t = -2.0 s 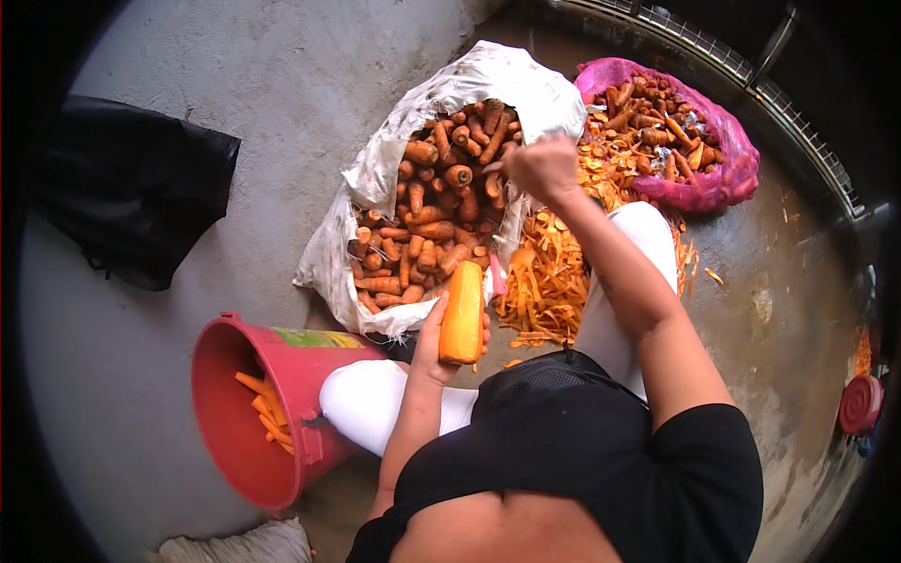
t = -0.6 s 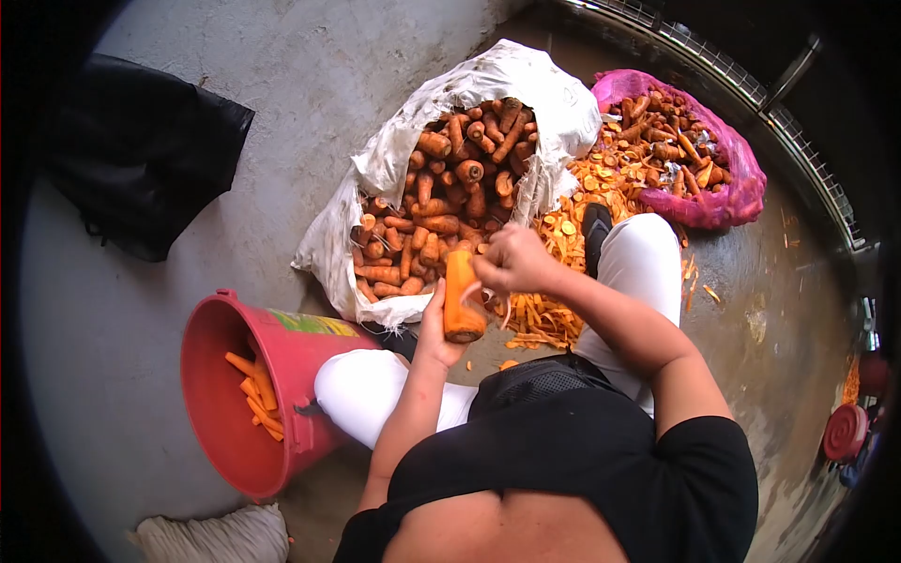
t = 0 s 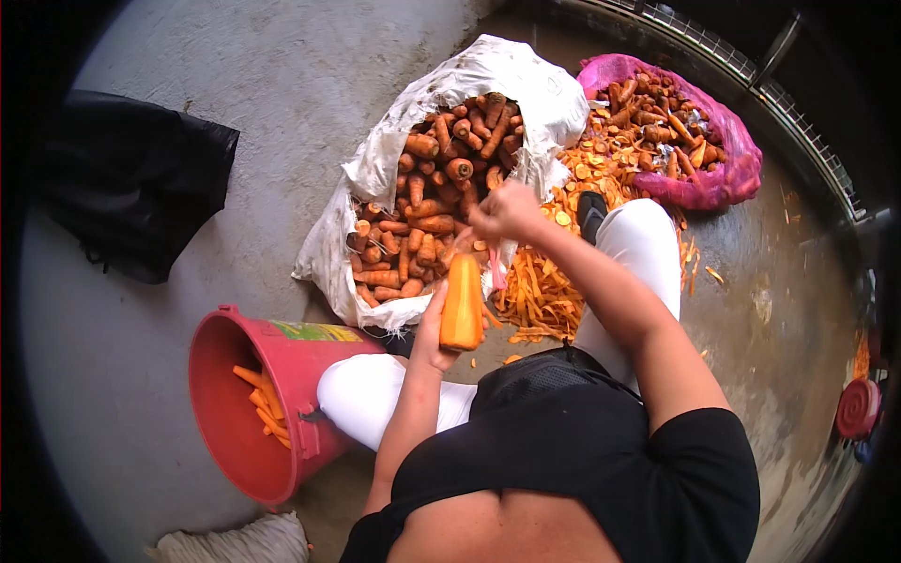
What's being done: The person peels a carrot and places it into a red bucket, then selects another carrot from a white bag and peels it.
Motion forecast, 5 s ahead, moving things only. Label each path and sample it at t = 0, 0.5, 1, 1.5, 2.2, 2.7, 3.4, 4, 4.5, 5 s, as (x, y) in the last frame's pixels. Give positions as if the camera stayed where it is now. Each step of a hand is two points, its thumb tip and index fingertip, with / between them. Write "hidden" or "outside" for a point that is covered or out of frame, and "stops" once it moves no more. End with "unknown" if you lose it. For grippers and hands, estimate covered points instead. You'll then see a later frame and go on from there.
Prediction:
thick peeled carrot: (462, 303) (457, 295) (466, 306) (454, 297) (449, 293) (453, 292) (431, 291) (429, 282) (426, 276) (427, 267)
pale pink vegetable peeler: (469, 242) (473, 294) (498, 212) (471, 318) (479, 231) (470, 314) (531, 224) (498, 257) (487, 262) (502, 257)
knife with a pink-red handle: (496, 270) (496, 270) (496, 270) (496, 270) (496, 270) (496, 270) (496, 270) (496, 270) (491, 248) (504, 249)
left hand: (439, 284)/(473, 287) (430, 282)/(461, 278) (445, 286)/(481, 290) (435, 284)/(465, 284) (422, 279)/(463, 277) (436, 277)/(468, 277) (409, 279)/(453, 278) (416, 273)/(430, 272) (445, 272)/(426, 268) (443, 276)/(426, 248)
right hand: (473, 208)/(490, 228) (463, 266)/(478, 274) (501, 184)/(520, 199) (459, 282)/(476, 286) (477, 203)/(492, 227) (458, 281)/(476, 284) (537, 222)/(553, 244) (501, 263)/(509, 263) (487, 271)/(502, 255) (507, 261)/(514, 255)

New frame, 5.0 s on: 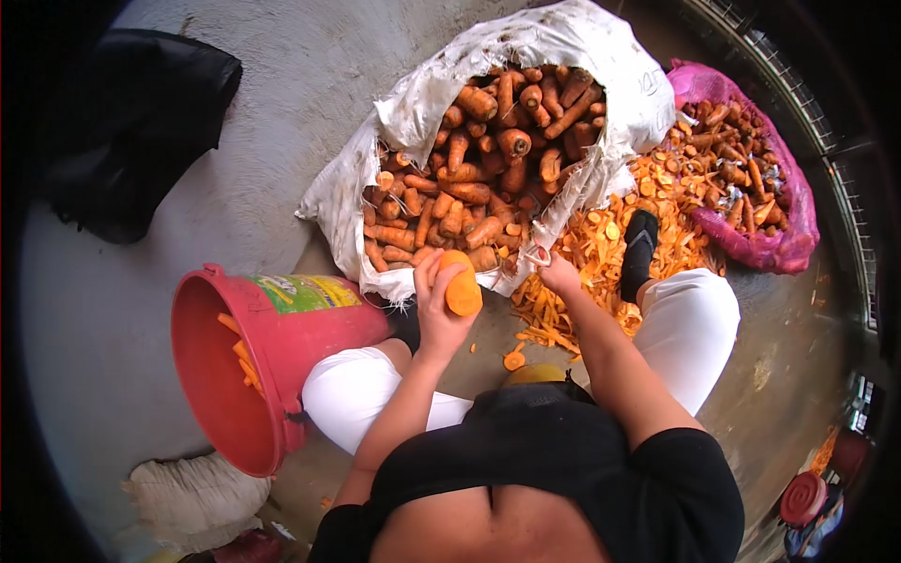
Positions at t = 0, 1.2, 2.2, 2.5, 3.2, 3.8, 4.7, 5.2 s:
thick peeled carrot: (459, 284) (515, 374) (532, 319) (535, 323) (525, 322) (514, 310) (503, 311) (505, 317)
pale pink vegetable peeler: (536, 256) (577, 277) (613, 368) (604, 371) (595, 364) (584, 347) (575, 342) (573, 341)
knife with a pink-red handle: (541, 249) (548, 248) (589, 348) (580, 354) (570, 351) (559, 335) (550, 336) (548, 334)
left hand: (475, 296)/(464, 264) (516, 361)/(535, 327) (550, 345)/(526, 299) (544, 348)/(525, 309) (522, 340)/(504, 310) (499, 326)/(489, 295) (495, 336)/(477, 304) (507, 342)/(483, 312)
right hand: (541, 265)/(550, 257) (551, 288)/(530, 271) (589, 376)/(587, 365) (582, 380)/(578, 371) (582, 369)/(570, 366) (568, 355)/(556, 358) (561, 352)/(558, 357) (560, 347)/(556, 351)

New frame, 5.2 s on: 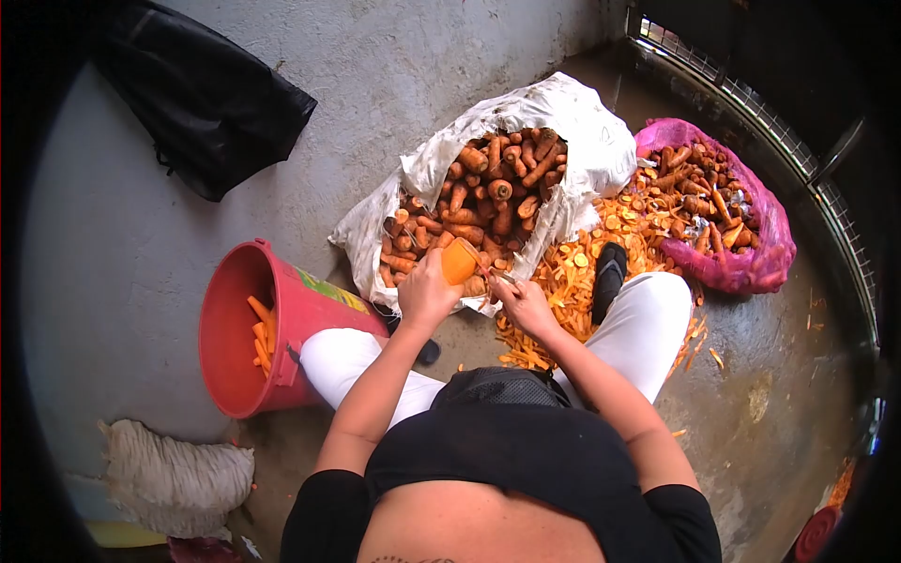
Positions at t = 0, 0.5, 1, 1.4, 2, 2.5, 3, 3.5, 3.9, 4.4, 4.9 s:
thick peeled carrot: (456, 263) (454, 268) (446, 288) (442, 301) (435, 304) (445, 300) (462, 272) (456, 280) (409, 265) (228, 308) (272, 336)
pale pink vegetable peeler: (505, 283) (504, 284) (511, 287) (521, 301) (512, 290) (560, 284) (554, 263) (540, 260) (520, 260) (515, 264) (506, 269)
knife with a pink-red handle: (483, 270) (482, 271) (483, 274) (485, 288) (476, 279) (548, 274) (534, 252) (520, 252) (505, 253) (503, 263) (497, 265)
left hand: (458, 283)/(441, 258) (461, 290)/(445, 266) (460, 303)/(462, 290) (444, 311)/(469, 304) (421, 306)/(454, 308) (438, 324)/(472, 304) (453, 286)/(449, 248) (444, 283)/(447, 260) (413, 261)/(393, 249) (214, 324)/(218, 301) (333, 217)/(343, 211)
right hand: (493, 282)/(496, 296) (490, 284)/(492, 292) (494, 288)/(501, 297) (501, 304)/(502, 303) (494, 292)/(492, 287) (546, 280)/(554, 298) (537, 255)/(539, 271) (525, 256)/(525, 282) (505, 260)/(512, 274) (497, 279)/(503, 281) (494, 279)/(501, 278)

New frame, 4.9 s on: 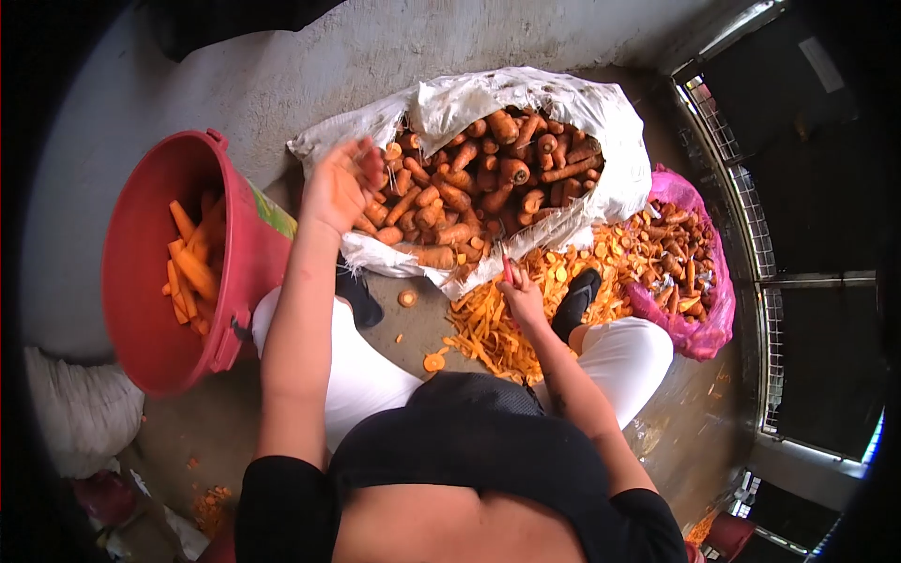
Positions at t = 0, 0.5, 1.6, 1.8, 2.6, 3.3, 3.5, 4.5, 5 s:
pale pink vegetable peeler: (517, 276) (523, 201) (509, 125) (530, 143) (575, 197) (537, 216) (530, 216) (523, 215) (612, 163)
knife with a pink-red handle: (507, 267) (519, 191) (521, 176) (521, 173) (552, 166) (509, 186) (502, 185) (499, 186) (587, 162)
large fat carrot: (503, 127) (503, 127) (501, 124) (501, 142) (455, 145) (476, 152) (479, 159) (470, 184) (469, 168)
left hand: (351, 143)/(367, 140) (384, 135)/(395, 135) (421, 137)/(431, 143) (423, 132)/(433, 138) (432, 115)/(482, 123) (460, 116)/(495, 130) (466, 126)/(496, 142) (463, 144)/(495, 160) (468, 133)/(494, 153)
right hand: (499, 282)/(506, 282) (507, 200)/(513, 202) (497, 126)/(514, 118) (512, 141)/(513, 144) (549, 177)/(544, 163) (523, 200)/(525, 182) (515, 201)/(518, 183) (512, 199)/(518, 184) (600, 147)/(581, 160)

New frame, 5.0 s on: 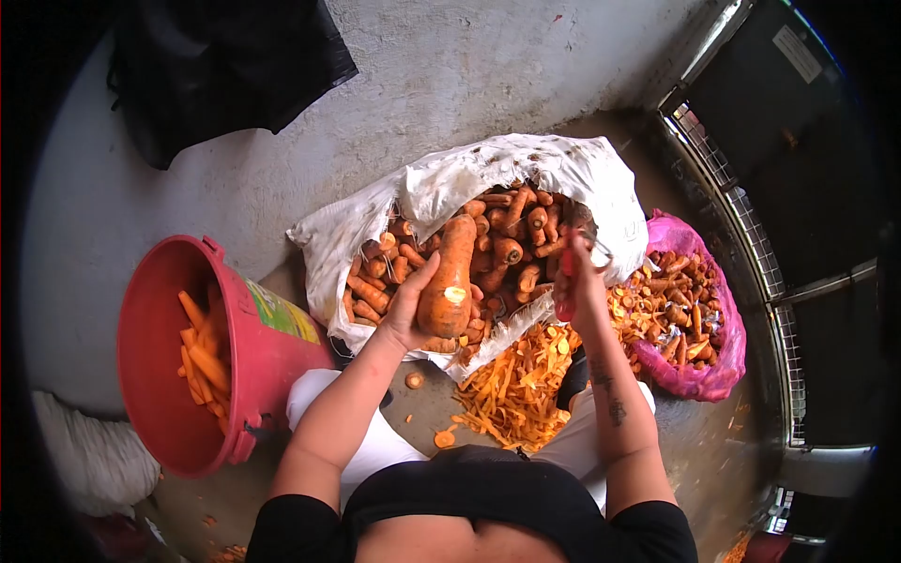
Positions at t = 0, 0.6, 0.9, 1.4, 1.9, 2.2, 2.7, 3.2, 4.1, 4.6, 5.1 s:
pale pink vegetable peeler: (593, 253) (537, 304) (530, 305) (524, 311) (517, 326) (509, 347) (540, 366) (476, 351) (443, 267) (493, 291) (479, 339)
knife with a pink-red handle: (567, 256) (514, 282) (507, 279) (504, 284) (494, 303) (495, 332) (534, 355) (474, 335) (429, 274) (446, 287) (446, 287)
large fat carrot: (449, 280) (467, 279) (465, 275) (463, 282) (458, 304) (458, 330) (442, 315) (424, 305) (338, 271) (390, 285) (453, 332)
left hand: (439, 256)/(470, 266) (465, 303)/(454, 265) (463, 302)/(452, 262) (463, 309)/(449, 268) (461, 326)/(442, 288) (453, 349)/(447, 318) (454, 316)/(452, 301) (417, 281)/(432, 289) (318, 245)/(335, 250) (373, 255)/(401, 266) (445, 302)/(471, 308)
right hand: (579, 239)/(561, 254) (519, 292)/(516, 296) (510, 295)/(511, 290) (510, 297)/(509, 298) (503, 315)/(499, 319) (499, 341)/(496, 345) (536, 363)/(537, 365) (482, 351)/(492, 352) (446, 276)/(457, 256) (504, 300)/(500, 283) (489, 300)/(506, 320)

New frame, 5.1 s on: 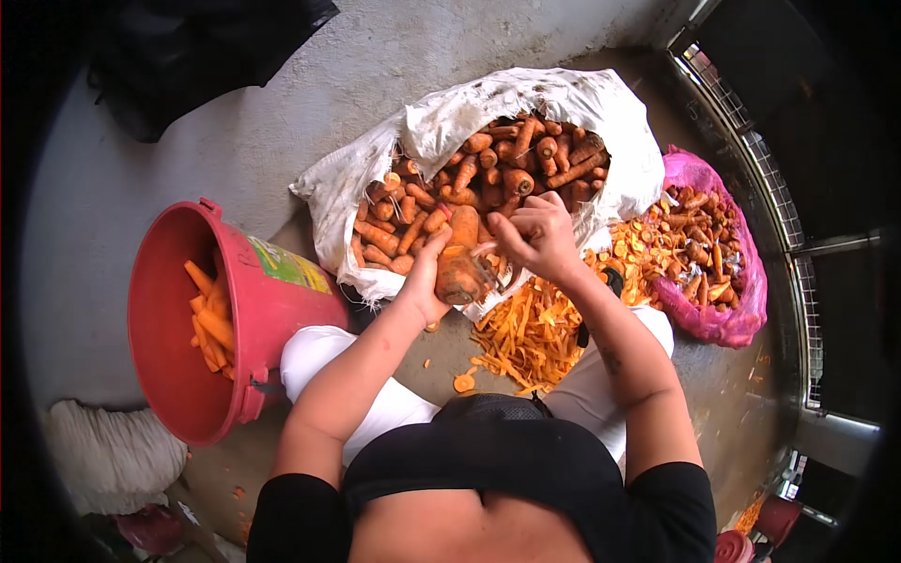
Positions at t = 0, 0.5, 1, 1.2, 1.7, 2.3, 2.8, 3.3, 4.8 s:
pale pink vegetable peeler: (487, 262) (490, 294) (491, 300) (518, 263) (572, 204) (512, 293) (508, 295) (553, 218) (578, 202)
large fat carrot: (460, 259) (480, 272) (478, 269) (485, 303) (493, 294) (494, 273) (501, 263) (512, 287) (509, 285)
left hand: (449, 226)/(479, 232) (472, 245)/(497, 255) (473, 248)/(497, 256) (482, 265)/(504, 279) (494, 273)/(511, 276) (489, 249)/(511, 256) (498, 244)/(518, 252) (506, 261)/(529, 275) (498, 258)/(525, 275)
right hand: (495, 218)/(516, 241) (499, 249)/(521, 266) (494, 249)/(511, 265) (518, 222)/(527, 239) (589, 173)/(587, 199) (523, 250)/(540, 267) (517, 245)/(539, 266) (573, 188)/(571, 212) (598, 175)/(604, 199)

